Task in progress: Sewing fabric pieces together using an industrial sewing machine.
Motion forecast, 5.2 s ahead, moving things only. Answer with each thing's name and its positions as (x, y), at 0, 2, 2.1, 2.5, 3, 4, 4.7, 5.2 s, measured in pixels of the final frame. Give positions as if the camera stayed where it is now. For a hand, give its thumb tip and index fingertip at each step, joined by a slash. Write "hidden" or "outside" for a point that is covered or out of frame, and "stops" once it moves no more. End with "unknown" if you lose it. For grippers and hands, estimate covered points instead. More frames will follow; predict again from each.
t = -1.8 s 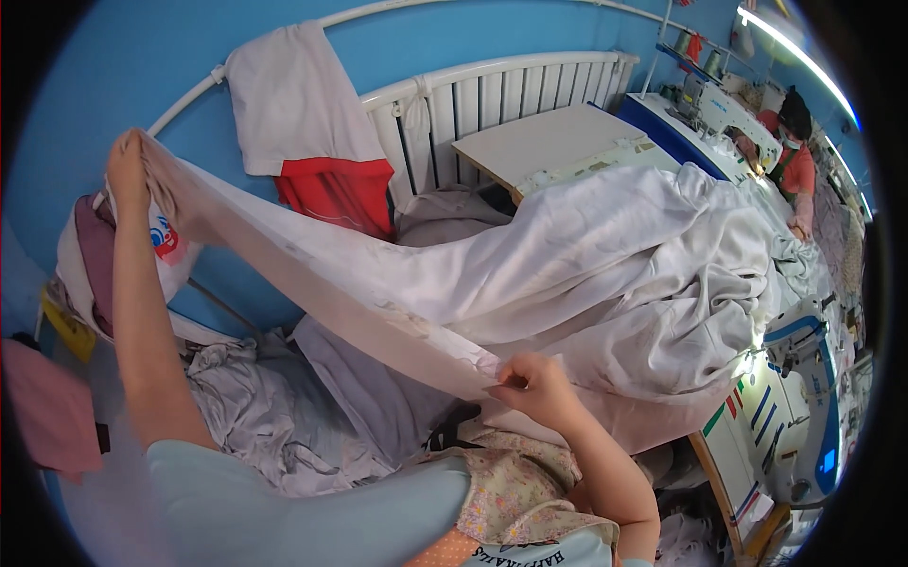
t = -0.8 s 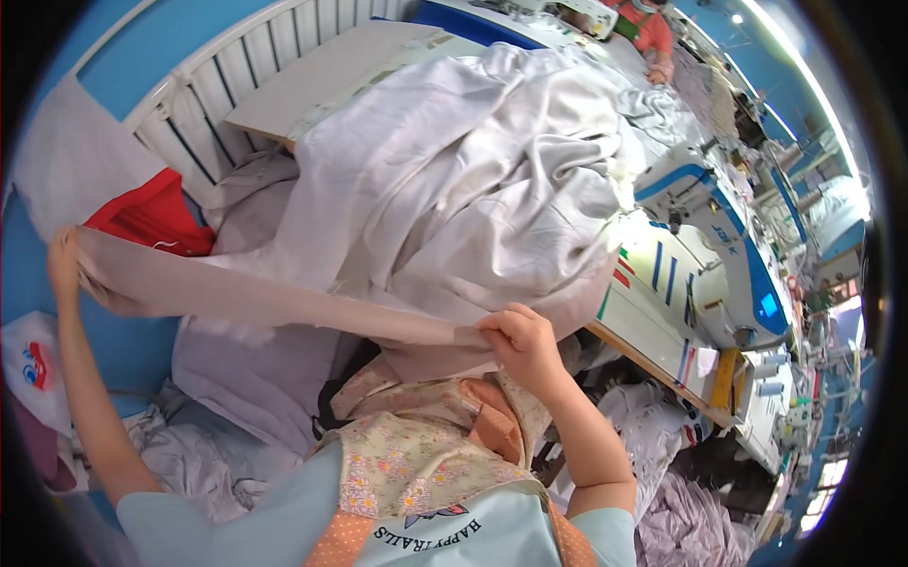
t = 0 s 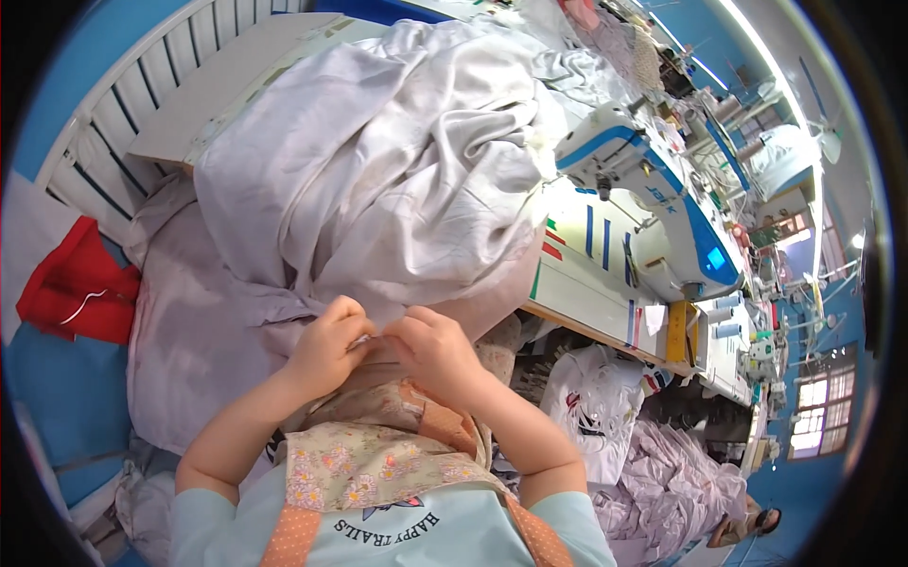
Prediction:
large white and pale pink fabric: (383, 184) (344, 214) (352, 227) (425, 179) (439, 173) (430, 172) (441, 169) (454, 166)
right hand: (391, 340)/(392, 334) (395, 350)/(382, 332) (416, 381)/(401, 359) (484, 417)/(479, 406) (450, 387)/(446, 389) (465, 393)/(461, 393) (469, 365)/(470, 362) (488, 359)/(488, 347)

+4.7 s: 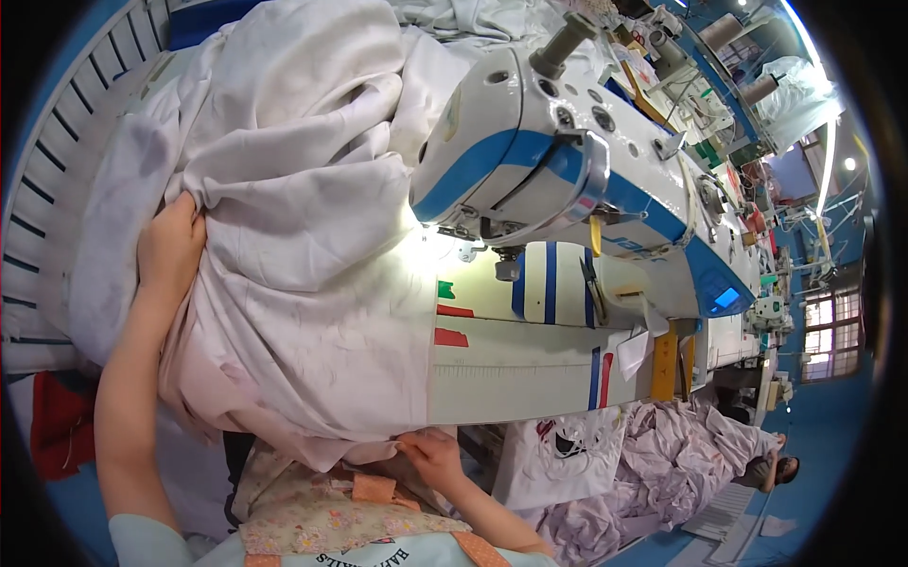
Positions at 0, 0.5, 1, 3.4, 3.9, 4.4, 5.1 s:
large white and pale pink fabric: (291, 227) (296, 226) (303, 226) (89, 440) (97, 432) (168, 461) (264, 254)
left hand: (196, 210)/(192, 208) (218, 156)/(212, 157) (239, 112)/(234, 112) unknown
right hand: (395, 445)/(397, 439) (404, 455)/(399, 447) (415, 434)/(409, 421) (200, 499)/(170, 506) (183, 481)/(167, 481) outside (394, 470)/(388, 461)

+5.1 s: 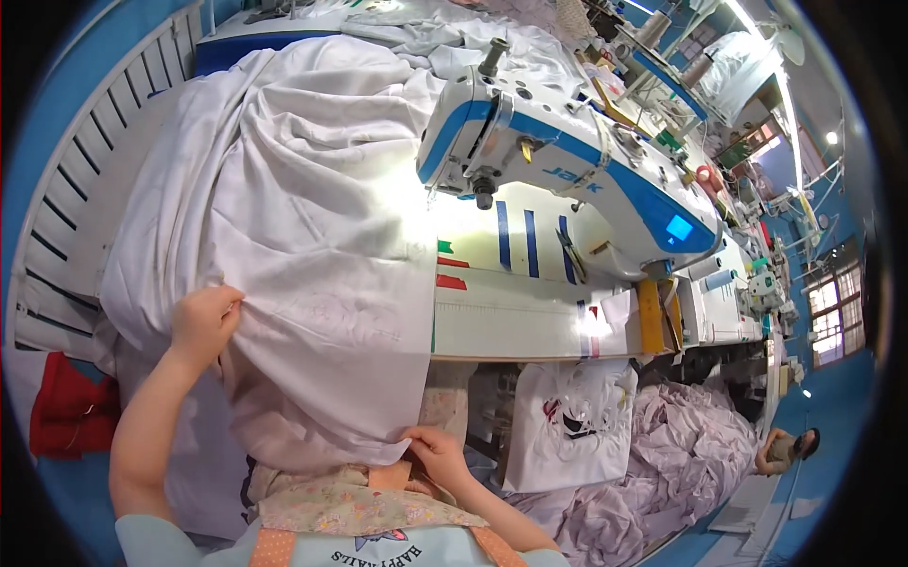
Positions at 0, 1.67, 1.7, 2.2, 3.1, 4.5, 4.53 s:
large white and pale pink fabric: (298, 234) (312, 205) (312, 205) (320, 201) (311, 222) (328, 217) (327, 217)
left hand: (235, 304)/(237, 299) (393, 190)/(405, 173) (399, 190)/(410, 176) (397, 177)/(394, 177) (249, 265)/(238, 247) (285, 125)/(288, 112) (286, 125)/(288, 111)
right hand: (407, 442)/(401, 434) (412, 414)/(402, 401) (412, 415)/(402, 401) (414, 421)/(402, 407) (423, 424)/(410, 410) (430, 278)/(423, 268) (430, 275)/(424, 266)

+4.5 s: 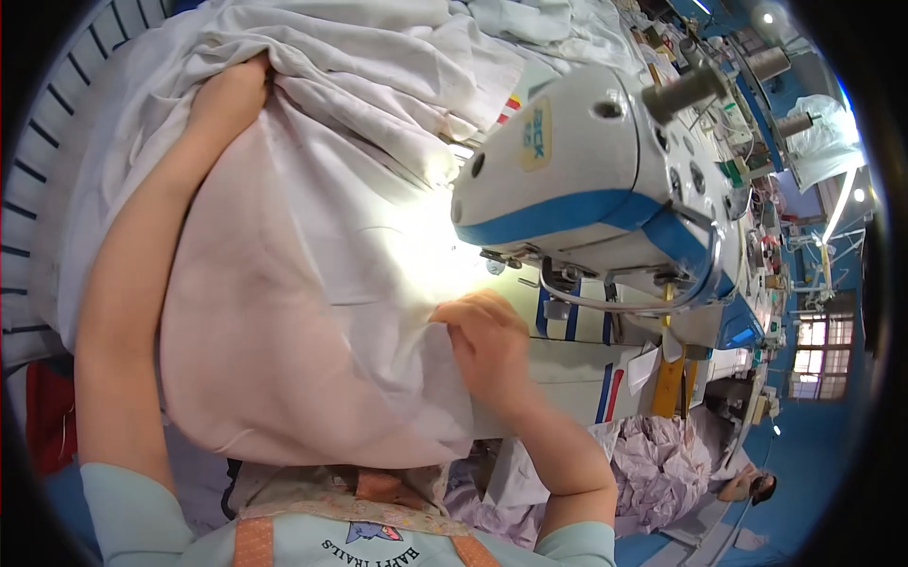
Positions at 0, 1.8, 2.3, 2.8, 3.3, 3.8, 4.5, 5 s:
large white and pale pink fabric: (309, 227) (117, 386) (102, 406) (133, 498) (234, 305) (265, 264) (277, 293) (274, 310)
right hand: (445, 326)/(439, 319) (263, 463)/(246, 465) (205, 507)/(184, 510) (283, 555)/(248, 558) (386, 504)/(375, 498) (388, 480)/(382, 472) (405, 520)/(397, 513) (400, 524)/(390, 516)

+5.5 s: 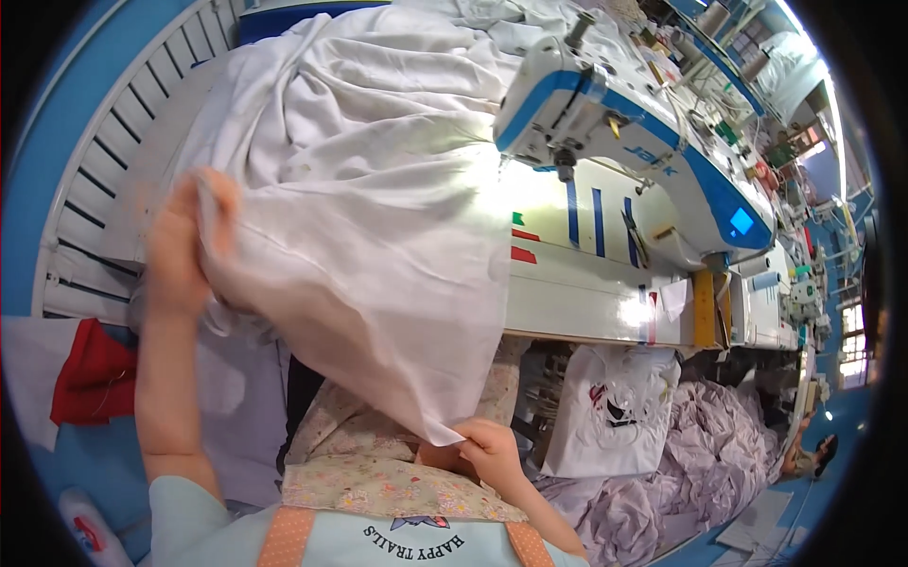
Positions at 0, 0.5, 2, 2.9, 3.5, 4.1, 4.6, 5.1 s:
large white and pale pink fabric: (355, 206) (362, 216) (359, 200) (370, 180) (384, 175) (387, 165) (380, 180) (398, 166)
left hand: (224, 196)/(245, 190) (301, 271)/(296, 272) (308, 253)/(305, 247) (339, 173)/(338, 171) (360, 130)/(359, 125) (374, 89)/(377, 83) (389, 82)/(389, 80) (384, 90)/(386, 89)
right hand: (453, 446)/(444, 435) (456, 450)/(449, 439) (462, 440)/(454, 429) (476, 401)/(463, 387) (486, 366)/(478, 346) (504, 283)/(489, 262) (520, 162)/(522, 144) (565, 72)/(580, 68)

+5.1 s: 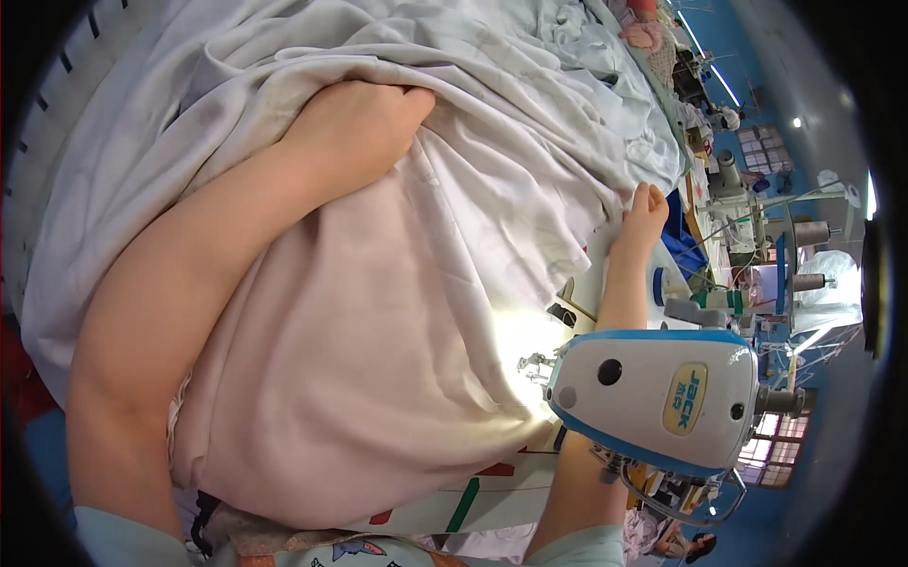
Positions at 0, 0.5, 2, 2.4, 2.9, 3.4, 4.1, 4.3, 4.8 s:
large white and pale pink fabric: (369, 234) (315, 241) hidden outside hidden hidden hidden hidden hidden
left hand: (395, 120)/(397, 118) (341, 192)/(369, 159) unknown
right hand: (633, 185)/(647, 182) (553, 386)/(560, 369) outside outside outside outside outside outside unknown

